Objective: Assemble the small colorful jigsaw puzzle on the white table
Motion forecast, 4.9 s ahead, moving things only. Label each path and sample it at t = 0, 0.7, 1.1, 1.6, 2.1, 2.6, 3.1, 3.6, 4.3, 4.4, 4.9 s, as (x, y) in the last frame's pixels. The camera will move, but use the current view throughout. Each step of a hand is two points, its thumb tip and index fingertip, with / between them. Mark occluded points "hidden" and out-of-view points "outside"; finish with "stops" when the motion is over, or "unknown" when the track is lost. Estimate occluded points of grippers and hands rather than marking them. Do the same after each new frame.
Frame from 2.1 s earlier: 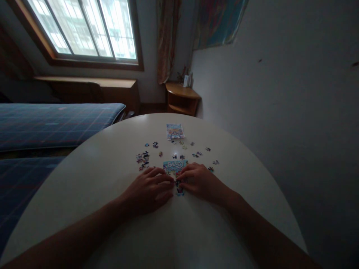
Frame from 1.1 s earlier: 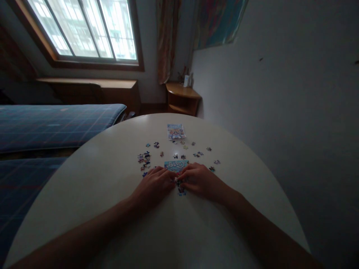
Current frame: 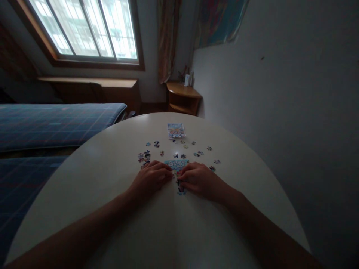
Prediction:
red-orange jigsaw piece: (176, 178) (171, 179) (171, 179) (171, 179) (171, 181) (171, 184) (172, 183) (171, 181) stops
left hand: (170, 176)/(171, 176) (164, 175)/(167, 177) (163, 176)/(167, 177) (163, 177)/(168, 177) (163, 177)/(168, 177) (162, 177)/(167, 177) (161, 179)/(164, 179) (159, 181)/(164, 181) (158, 176)/(164, 178) stops
right hand: (182, 185)/(178, 182) (175, 195)/(169, 181) (177, 197)/(170, 182) (177, 198)/(170, 181) (176, 196)/(169, 182) (176, 198)/(169, 184) (172, 189)/(169, 181) (171, 184)/(170, 179) stops

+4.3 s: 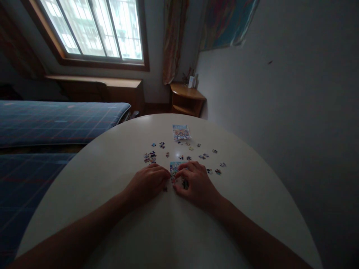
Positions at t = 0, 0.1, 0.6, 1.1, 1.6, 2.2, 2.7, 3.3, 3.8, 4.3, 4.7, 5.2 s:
red-orange jigsaw piece: (175, 182) (175, 181) (175, 181) (179, 176) (177, 176) (196, 169) (205, 180) stops
yellow jigsaw piece: (191, 149) (191, 149) (191, 149) (191, 149) (191, 149) (191, 149) (191, 149) (190, 148) (195, 152) (178, 171) (177, 172) (179, 175)
left hand: (164, 178)/(170, 180) (165, 178)/(170, 180) (165, 179)/(170, 180) (166, 179)/(170, 181) (167, 179)/(170, 181) (158, 170)/(161, 169) (158, 168)/(161, 167) (158, 168)/(161, 166) (164, 175)/(169, 170) (168, 182)/(177, 179) (168, 182)/(177, 180) (169, 182)/(174, 182)
right hand: (175, 185)/(175, 179) (175, 185)/(176, 180) (176, 183)/(177, 179) (179, 177)/(181, 175) (178, 176)/(180, 174) (198, 169)/(200, 168) (207, 182)/(208, 182) (190, 149)/(193, 147) (195, 153)/(195, 152) (181, 174)/(176, 169) (180, 172)/(175, 165) (185, 173)/(179, 166)

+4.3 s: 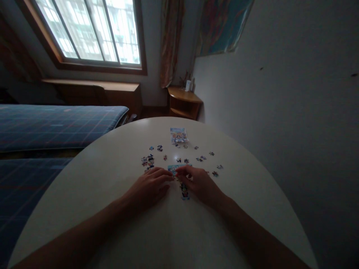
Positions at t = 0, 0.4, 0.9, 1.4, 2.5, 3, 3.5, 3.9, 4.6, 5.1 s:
yellow patterned jigsaw piece: (186, 146) (186, 146) (186, 146) (186, 146) (186, 146) (186, 146) (186, 146) (185, 148) (194, 162) (177, 178)
right hand: (178, 177)/(174, 172) (178, 174)/(172, 168) (183, 175)/(177, 169) (178, 180)/(177, 175) (181, 181)/(177, 176) (184, 178)/(177, 179) (189, 151)/(188, 149) (186, 149)/(186, 149) (196, 166)/(193, 163) (177, 177)/(181, 174)

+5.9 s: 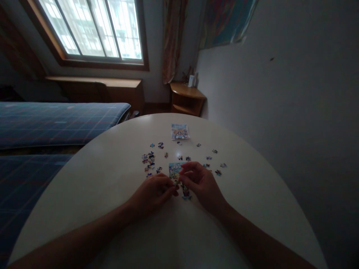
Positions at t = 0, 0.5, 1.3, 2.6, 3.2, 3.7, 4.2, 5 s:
red-orange jigsaw piece: (206, 182) (206, 182) (206, 182) (206, 182) (206, 182) (206, 184) (199, 185) (200, 187)
yellow patterned jigsaw piece: (178, 182) (175, 181) (184, 177) stops
left hand: (174, 188)/(176, 195) (171, 179)/(171, 188) (174, 200)/(185, 185) (174, 203)/(186, 190) (174, 202)/(185, 190) (172, 194)/(181, 184) (168, 189)/(171, 188) (165, 189)/(166, 190)
right hand: (179, 179)/(181, 169) (176, 186)/(174, 171) (195, 176)/(190, 170) (192, 176)/(187, 175) (210, 176)/(207, 176) (207, 189)/(206, 185) (206, 189)/(203, 186) (204, 191)/(200, 186)

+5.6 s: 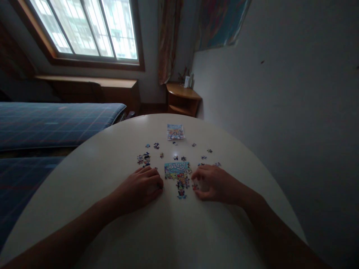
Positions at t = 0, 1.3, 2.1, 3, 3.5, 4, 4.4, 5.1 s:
red-orange jigsaw piece: (195, 186) (193, 189) (185, 189) (174, 184) stops
left hand: (160, 188)/(161, 189) (160, 189)/(161, 189) (161, 189)/(163, 190) (164, 190)/(174, 185) (166, 197)/(176, 190) (165, 195)/(176, 187) (159, 188)/(162, 188) (162, 188)/(162, 190)
right hand: (197, 191)/(193, 184) (196, 195)/(193, 190) (188, 195)/(186, 192) (178, 186)/(174, 186) (183, 186)/(180, 187) (183, 187)/(180, 187) (186, 184)/(182, 183) (186, 184)/(182, 184)

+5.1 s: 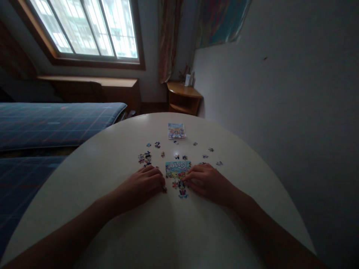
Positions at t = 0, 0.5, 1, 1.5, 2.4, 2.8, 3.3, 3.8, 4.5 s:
dark multicolored jigsaw piece: (164, 189) (169, 187) (171, 188) (171, 185) (171, 184) (171, 184) (171, 184) (171, 184) hidden
left hand: (163, 187)/(163, 189) (161, 183)/(164, 186) (164, 185)/(165, 187) (165, 184)/(168, 186) (166, 185)/(169, 184) (168, 184)/(168, 185) (168, 184)/(169, 185) (169, 183)/(170, 184) (169, 192)/(171, 188)
right hand: (187, 183)/(184, 183) (183, 188)/(177, 186) (176, 191)/(174, 187) (178, 187)/(174, 186) stops

